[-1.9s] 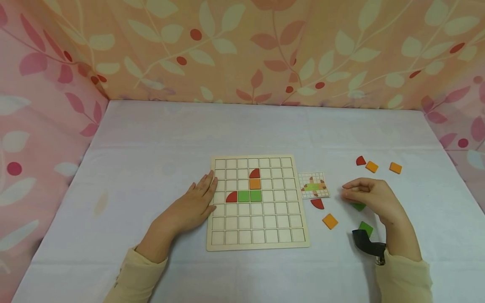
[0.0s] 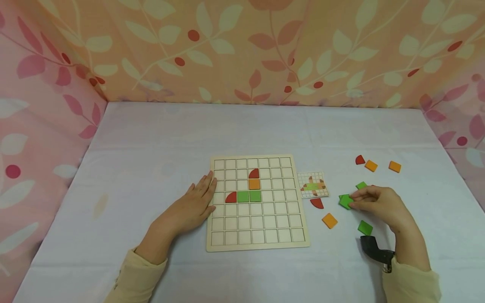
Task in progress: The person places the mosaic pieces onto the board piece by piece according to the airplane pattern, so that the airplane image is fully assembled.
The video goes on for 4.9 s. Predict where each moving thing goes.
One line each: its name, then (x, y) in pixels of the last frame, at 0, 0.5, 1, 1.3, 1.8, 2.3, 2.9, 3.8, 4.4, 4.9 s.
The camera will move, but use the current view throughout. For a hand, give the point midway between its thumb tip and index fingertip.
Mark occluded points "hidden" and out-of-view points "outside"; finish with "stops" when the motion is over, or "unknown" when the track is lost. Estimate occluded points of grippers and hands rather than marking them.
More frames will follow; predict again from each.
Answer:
green square tile: (346, 202) (344, 201) (340, 200) (337, 196) (315, 190) (288, 190) (268, 195) stops
right hand: (351, 203) (348, 207) (346, 203) (342, 196) (321, 189) (291, 190) (269, 192) (270, 192) (310, 183) (350, 186)

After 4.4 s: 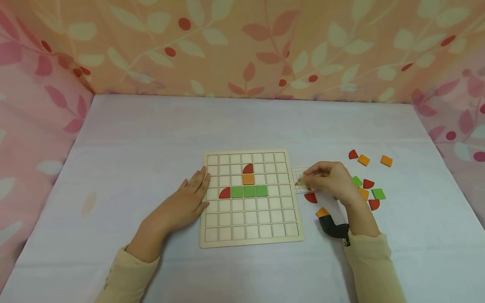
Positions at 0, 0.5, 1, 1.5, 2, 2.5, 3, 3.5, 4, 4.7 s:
orange square tile: (365, 194) (365, 194) (365, 194) (363, 194) (360, 195) (357, 193) (350, 187) (333, 184) (314, 182) (285, 187)
right hand: (304, 178) (343, 181) (363, 188) (363, 195) (362, 195) (362, 191) (354, 185) (337, 182) (316, 181) (286, 186)

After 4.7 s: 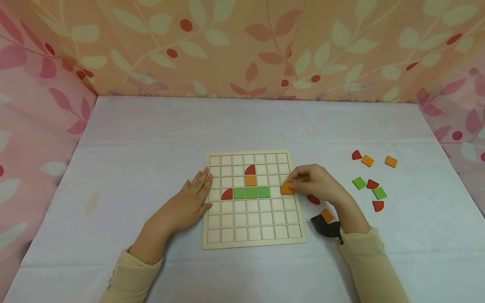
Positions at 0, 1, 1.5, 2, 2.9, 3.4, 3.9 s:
orange square tile: (287, 189) (277, 192) stops
right hand: (288, 187) (277, 190) (282, 187) (302, 183) (328, 210) (325, 217) (327, 218)

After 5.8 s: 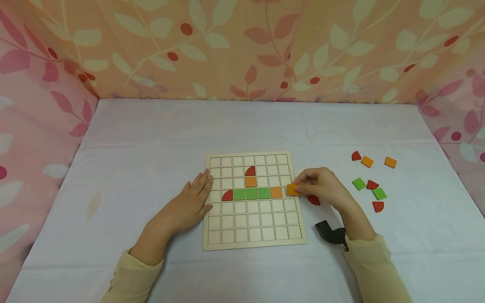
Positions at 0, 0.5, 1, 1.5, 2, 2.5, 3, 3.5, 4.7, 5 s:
right hand: (295, 189) (291, 189) (291, 189) (293, 190) (313, 194) (319, 200) (317, 202) (315, 202) (312, 208) (309, 201)

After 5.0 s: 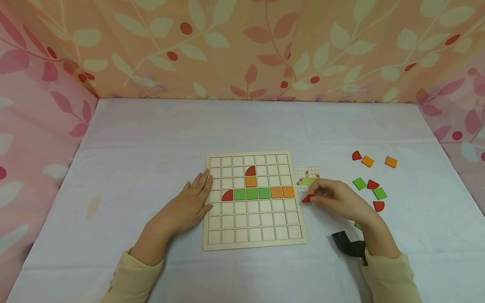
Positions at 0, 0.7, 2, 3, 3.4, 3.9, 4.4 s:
red quarter-circle tile: (308, 199) (290, 183) (286, 180) stops
right hand: (310, 201) (287, 180) (285, 176) (328, 179) (350, 183) (375, 194) (381, 206)

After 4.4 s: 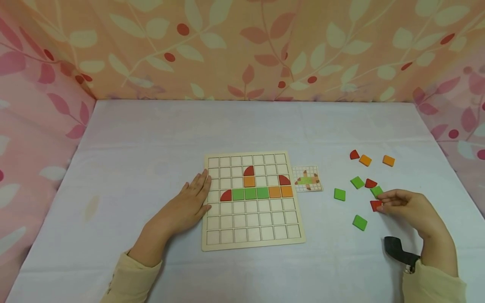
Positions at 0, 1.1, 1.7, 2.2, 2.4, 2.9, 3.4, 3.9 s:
red quarter-circle tile: (376, 205) (370, 204) (338, 193) (300, 195) (285, 199) (249, 202) (221, 208) (213, 210)
right hand: (379, 205) (371, 205) (336, 194) (300, 198) (286, 201) (249, 201) (219, 211) (215, 208)

